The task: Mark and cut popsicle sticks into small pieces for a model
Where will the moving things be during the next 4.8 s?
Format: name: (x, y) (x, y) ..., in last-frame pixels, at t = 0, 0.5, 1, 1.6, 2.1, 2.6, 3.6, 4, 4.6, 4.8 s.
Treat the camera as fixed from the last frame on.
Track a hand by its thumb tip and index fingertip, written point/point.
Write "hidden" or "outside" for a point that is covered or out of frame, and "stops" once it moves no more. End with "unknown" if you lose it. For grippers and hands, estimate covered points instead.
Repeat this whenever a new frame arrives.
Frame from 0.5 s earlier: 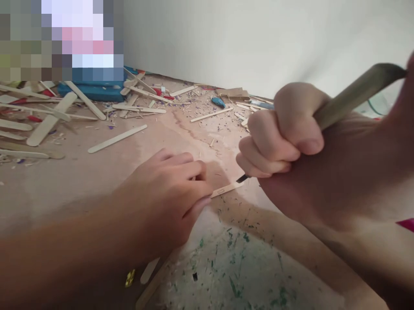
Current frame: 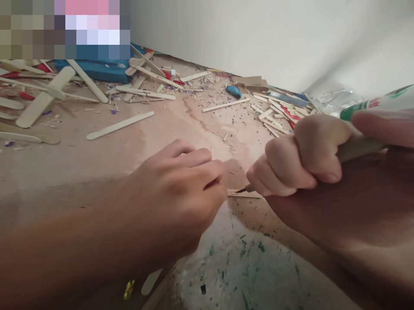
wooden-handled carving knife: (343, 152) (320, 158) (324, 179) hidden (331, 169) (331, 165) (323, 159) (322, 149) (328, 179) (326, 180)
left hand: (207, 192)/(218, 202) (209, 194)/(210, 209) (213, 195)/(212, 209) (218, 201)/(199, 217) (219, 204)/(202, 215) (220, 203)/(202, 215) (217, 205)/(201, 217) (218, 204)/(199, 220) (219, 206)/(200, 219) (219, 206)/(202, 217)

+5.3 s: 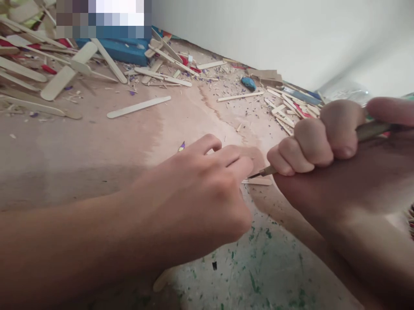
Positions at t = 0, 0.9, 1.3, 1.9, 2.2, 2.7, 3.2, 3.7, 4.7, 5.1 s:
wooden-handled carving knife: (361, 133) (360, 144) (354, 157) (354, 144) (332, 125) hidden (359, 142) (372, 145) hidden hidden
notched popsicle stick: (252, 181) (253, 181) (246, 182) (250, 181) (251, 180) (251, 180) (250, 181) (241, 181) (248, 181) (247, 181)
left hand: (235, 192)/(216, 201) (234, 193)/(217, 204) (234, 196)/(213, 207) (232, 193)/(219, 201) (231, 195)/(218, 204) (233, 193)/(220, 204) (233, 193)/(220, 203) (229, 196)/(216, 213) (233, 192)/(222, 202) (234, 191)/(221, 204)
right hand: (344, 86)/(380, 145) (295, 88)/(362, 162) (276, 134)/(381, 150) unknown

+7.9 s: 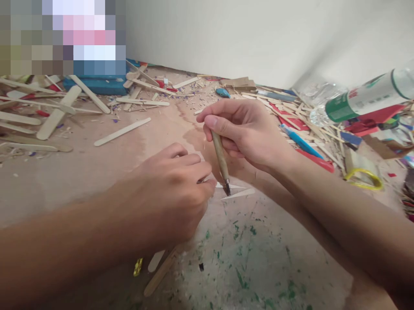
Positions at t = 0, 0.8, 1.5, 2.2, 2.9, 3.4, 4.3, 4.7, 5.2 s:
wooden-handled carving knife: (220, 155) (251, 163) hidden hidden (282, 137) (270, 141) stops
notched popsicle stick: (223, 186) (226, 186) (236, 192) (245, 225) hidden hidden hidden hidden hidden
yellow pencil with purple spots: (138, 266) (138, 266) (138, 266) (138, 266) (138, 266) (138, 266) (134, 212) stops
left hand: (204, 189)/(199, 203) (204, 191)/(202, 202) (218, 196)/(210, 202) (219, 220)/(209, 222) (188, 211)/(180, 210) (134, 253)/(148, 239) (115, 258)/(149, 234) (121, 253)/(135, 250) (117, 254)/(139, 246)
right hand: (199, 114)/(205, 122) (213, 128)/(214, 142) (276, 187)/(271, 191) (298, 227)/(287, 227) (291, 146)/(276, 142) (281, 124)/(281, 125) (269, 123)/(270, 117) (296, 112)/(284, 111) (312, 118)/(303, 124)

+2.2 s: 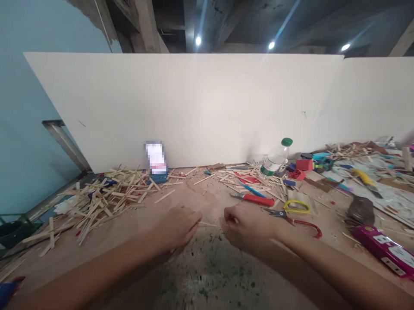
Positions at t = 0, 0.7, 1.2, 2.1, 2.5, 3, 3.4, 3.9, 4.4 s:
yellow pencil with purple spots: (167, 243) (167, 243) (167, 243) (167, 220) (166, 222) (166, 221) (165, 222) (181, 203) (222, 190)
left hand: (196, 222)/(194, 226) (184, 217)/(183, 222) (166, 232)/(169, 237) (161, 233)/(170, 236) (162, 235)/(164, 243) (160, 236)/(166, 241) (161, 236)/(168, 238) (174, 215)/(180, 217) (193, 200)/(192, 206)
right hand: (230, 223)/(231, 227) (232, 190)/(228, 189) (232, 181)/(235, 181) (229, 181)/(231, 177) (236, 174)/(234, 174) (240, 177)/(237, 179) (212, 208)/(206, 208) (215, 194)/(208, 199) (206, 187)/(203, 187)

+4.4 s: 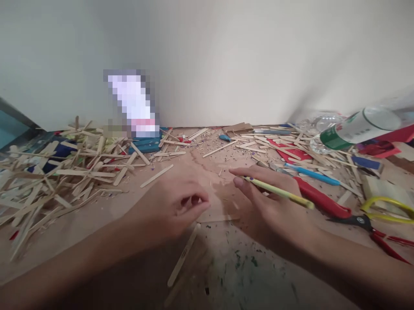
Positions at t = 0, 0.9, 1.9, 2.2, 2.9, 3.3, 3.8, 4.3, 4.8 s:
yellow pencil with purple spots: (275, 190) (260, 186) (245, 192) (248, 192) (246, 193) (246, 192) stops
plain popsicle stick: (219, 219) (219, 203) (215, 205) stops
left hand: (208, 202)/(207, 211) (204, 204)/(207, 211) (199, 204)/(203, 216) (197, 199)/(203, 210) (198, 205)/(198, 219) stops
right hand: (235, 178)/(226, 174) (224, 192)/(222, 192) (216, 201)/(217, 202) (216, 202)/(219, 202) (217, 203)/(218, 202) (216, 203)/(219, 203) (216, 204)/(218, 201) (214, 205)/(218, 203) (213, 202)/(220, 202)

